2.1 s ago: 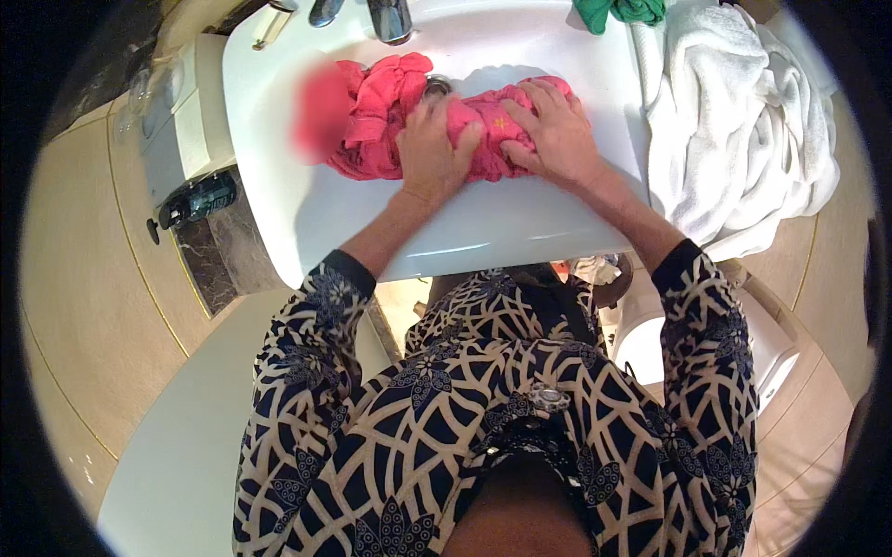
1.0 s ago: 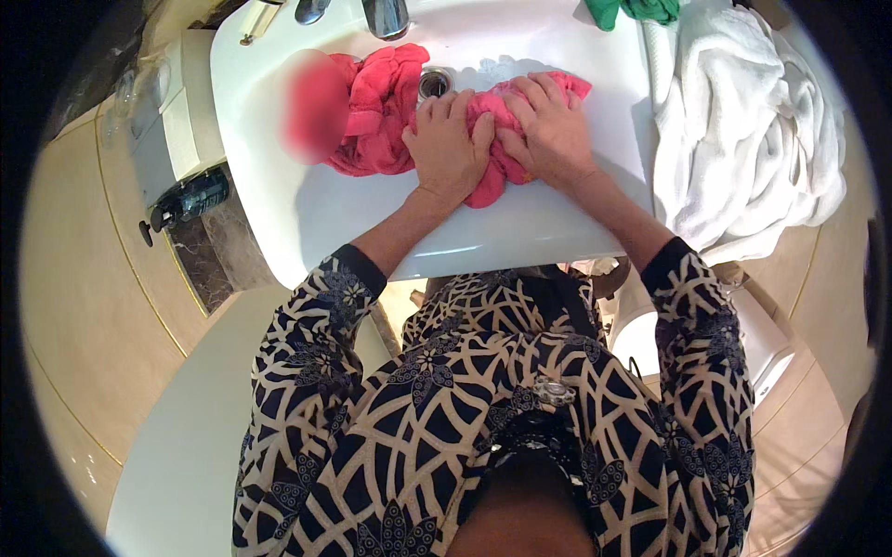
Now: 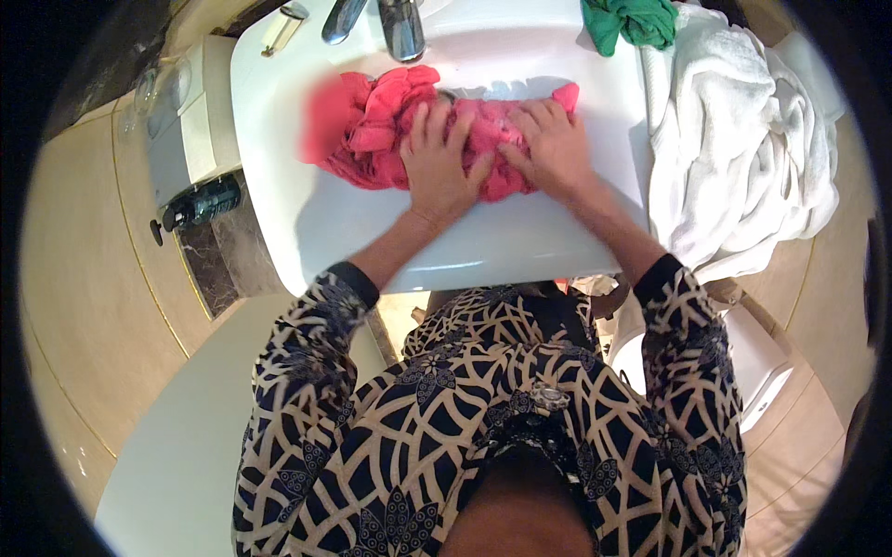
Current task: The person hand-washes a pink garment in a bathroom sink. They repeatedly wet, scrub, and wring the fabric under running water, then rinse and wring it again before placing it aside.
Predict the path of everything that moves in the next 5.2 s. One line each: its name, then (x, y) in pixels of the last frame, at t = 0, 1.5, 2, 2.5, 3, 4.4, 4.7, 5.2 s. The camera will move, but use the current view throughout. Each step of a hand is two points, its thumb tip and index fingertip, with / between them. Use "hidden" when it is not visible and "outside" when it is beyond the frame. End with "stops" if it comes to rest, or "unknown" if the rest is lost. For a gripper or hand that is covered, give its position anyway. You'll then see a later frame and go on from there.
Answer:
pink garment: (495, 139) (490, 133) (488, 141) (488, 138) (589, 108) (527, 94) (528, 95) (509, 115)
left hand: (481, 151)/(468, 113) (473, 82)/(471, 90) (465, 104)/(448, 89) (474, 98)/(459, 98) (421, 67)/(443, 61) (463, 108)/(444, 76) (501, 112)/(472, 81) (439, 149)/(428, 125)
right hand: (501, 141)/(514, 116) (498, 85)/(509, 86) (482, 100)/(481, 91) (504, 105)/(510, 105) (743, 33)/(703, 15) (571, 73)/(586, 43) (552, 78)/(567, 63) (568, 72)/(587, 38)

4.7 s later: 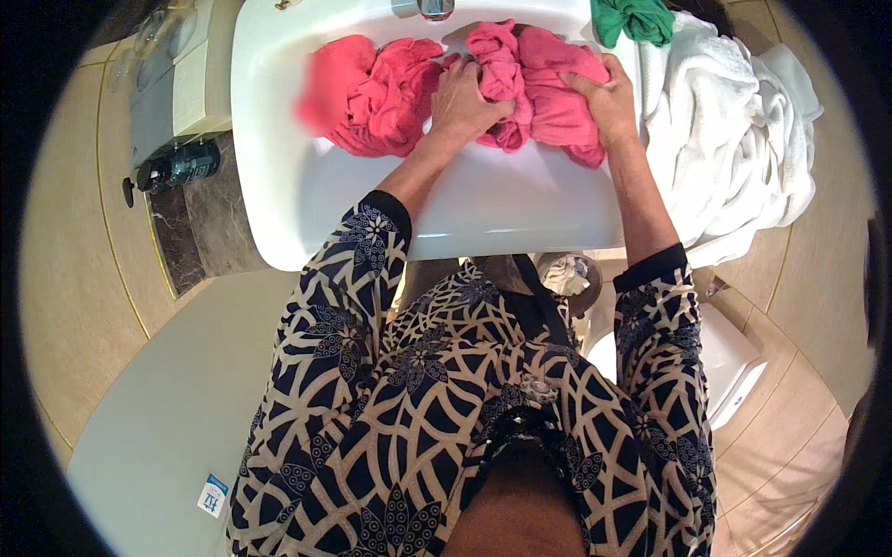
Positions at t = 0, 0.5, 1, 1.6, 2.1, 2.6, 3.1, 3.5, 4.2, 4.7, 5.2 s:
pink garment: (534, 86) (520, 100) (486, 103) (508, 96) (488, 96) (522, 117) (500, 95) (547, 120) (499, 82) (544, 90) (562, 90)
left hand: (503, 101)/(477, 69) (443, 127)/(432, 104) (467, 88)/(448, 87) (464, 100)/(453, 91) (458, 76)/(450, 75) (484, 126)/(476, 119) (469, 76)/(457, 82) (472, 116)/(462, 115) (444, 78)/(447, 78) (357, 58)/(371, 52) (508, 154)/(490, 95)
right hand: (563, 72)/(578, 61) (583, 66)/(604, 39) (476, 108)/(490, 72) (540, 74)/(547, 54) (495, 80)/(513, 58) (559, 109)/(573, 76) (507, 77)/(518, 59) (606, 65)/(604, 61) (513, 60)/(532, 42) (694, 57)/(673, 45) (665, 34)/(650, 23)

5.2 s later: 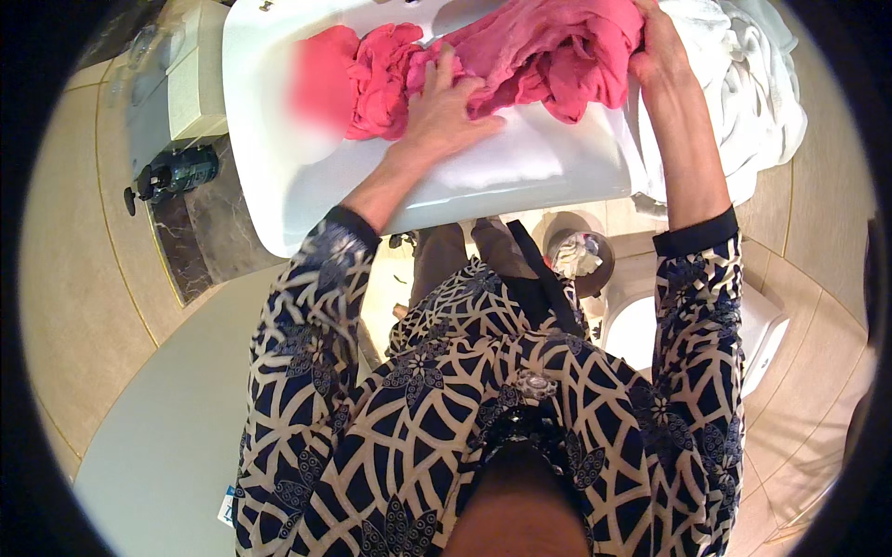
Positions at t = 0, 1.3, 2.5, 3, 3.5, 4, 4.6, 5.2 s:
pink garment: (537, 53) (539, 64) (481, 90) (492, 75) (472, 75) (507, 80) (485, 105) (499, 64)
left hand: (496, 124)/(471, 71) (433, 52)/(433, 28) (454, 94)/(436, 94) (470, 95)/(448, 102) (465, 92)/(446, 99) (473, 91)/(470, 77) (472, 112)/(463, 78) (475, 68)/(481, 37)
right hand: outside (623, 25)/(620, 25) (487, 97)/(484, 68) (548, 28)/(552, 25) (477, 59)/(496, 45) (523, 41)/(527, 31) (497, 115)/(491, 86) (504, 12)/(492, 18)

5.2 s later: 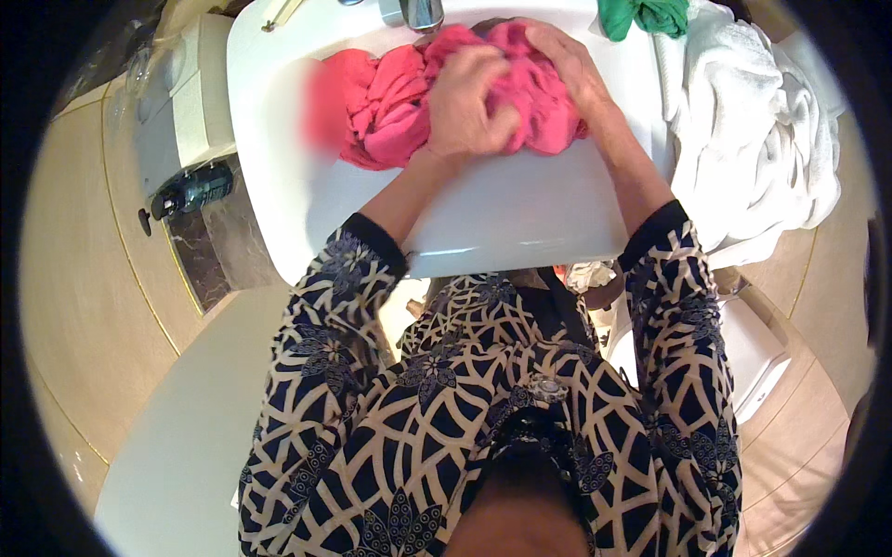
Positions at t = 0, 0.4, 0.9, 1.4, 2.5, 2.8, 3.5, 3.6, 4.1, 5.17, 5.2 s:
pink garment: (523, 95) (519, 129) (515, 94) (527, 132) (497, 119) (510, 121) (495, 99) (503, 99) (493, 135) stops
coral red garment: (365, 106) (365, 106) (365, 106) (365, 106) (343, 125) stops
left hand: (497, 100)/(505, 65) (509, 133)/(495, 102) (491, 78)/(483, 68) (519, 131)/(500, 107) (434, 90)/(437, 80) (511, 105)/(494, 76) (450, 53)/(441, 54) (456, 61)/(441, 59) (479, 130)/(460, 103) (480, 125)/(456, 100) (479, 121)/(456, 99)
right hand: (532, 37)/(519, 36) (515, 142)/(521, 108) (525, 28)/(513, 34) (534, 126)/(535, 107) (521, 101)/(524, 86) (508, 142)/(512, 118) (536, 46)/(541, 42) (535, 52)/(548, 50) (498, 136)/(502, 116) (500, 134)/(496, 112) (500, 131)/(496, 111)

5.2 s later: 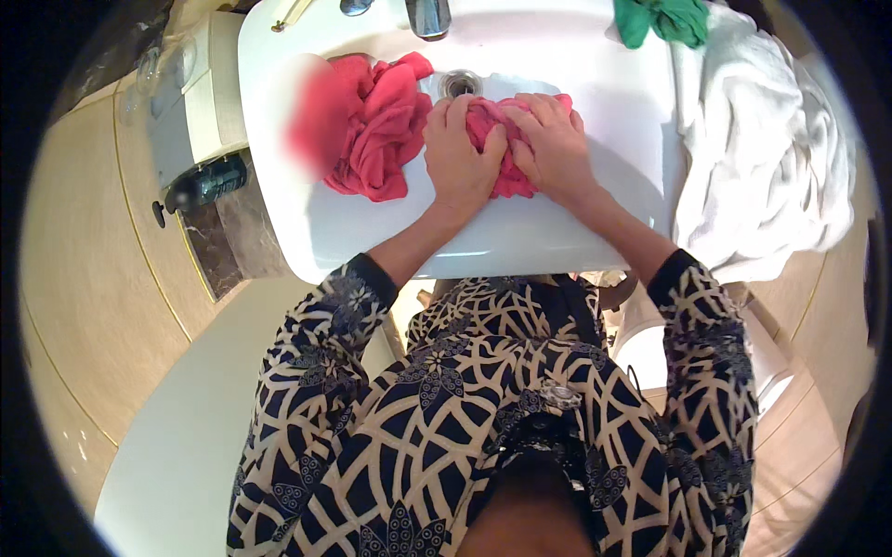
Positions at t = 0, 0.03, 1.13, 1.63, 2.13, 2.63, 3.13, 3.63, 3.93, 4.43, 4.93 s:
pink garment: (505, 139) (505, 137) (498, 126) (509, 105) (513, 125) (507, 99) (512, 122) (507, 94) (496, 119) (492, 116) (493, 124)
left hand: (493, 128)/(469, 102) (492, 123)/(470, 100) (481, 109)/(471, 98) (478, 87)/(473, 67) (495, 112)/(486, 99) (489, 76)/(488, 63) (502, 118)/(479, 101) (476, 71)/(465, 57) (485, 110)/(464, 82) (469, 77)/(469, 85) (478, 112)/(458, 76)
right hand: (514, 138)/(510, 115) (513, 134)/(510, 114) (505, 117)/(507, 104) (502, 41)/(503, 38) (510, 122)/(517, 110) (501, 43)/(508, 39) (516, 126)/(520, 109) (512, 30)/(505, 31) (499, 120)/(504, 100) (500, 89)/(505, 86) (498, 113)/(494, 91)

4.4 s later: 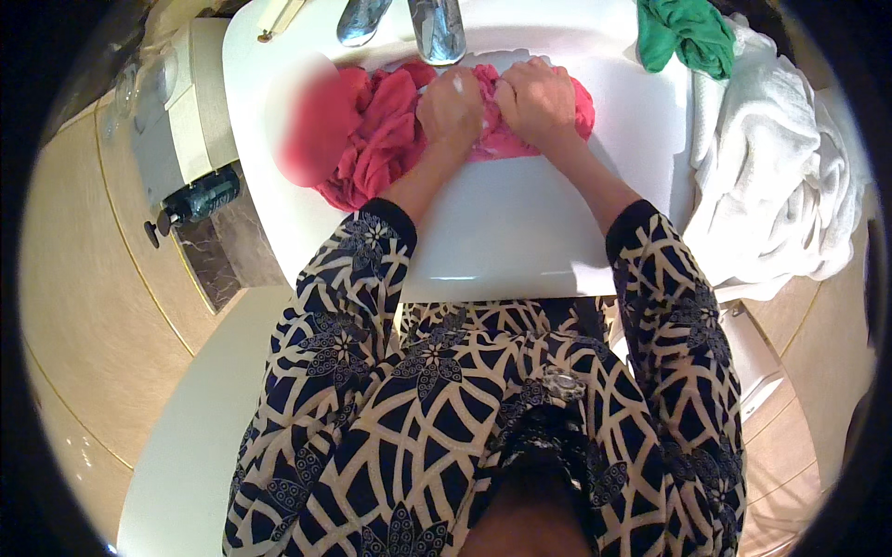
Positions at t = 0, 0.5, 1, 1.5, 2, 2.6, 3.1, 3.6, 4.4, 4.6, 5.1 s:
pink garment: (495, 114) (497, 129) (494, 117) (498, 125) (495, 118) (484, 113) (505, 124) (505, 89) (500, 114) (508, 97) (504, 159)
left hand: (470, 73)/(470, 80) (481, 116)/(460, 77) (476, 85)/(464, 91) (481, 127)/(470, 88) (478, 99)/(467, 94) (447, 56)/(445, 46) (496, 134)/(485, 106) (461, 47)/(451, 41) (482, 67)/(461, 66) (460, 55)/(451, 53) (490, 135)/(471, 100)
right hand: (504, 87)/(509, 84) (502, 116)/(499, 91) (498, 87)/(505, 82) (484, 92)/(485, 79) (502, 116)/(506, 109) (477, 77)/(475, 50) (517, 136)/(514, 119) (547, 28)/(539, 26) (511, 84)/(523, 84) (547, 41)/(535, 41) (508, 155)/(512, 121)

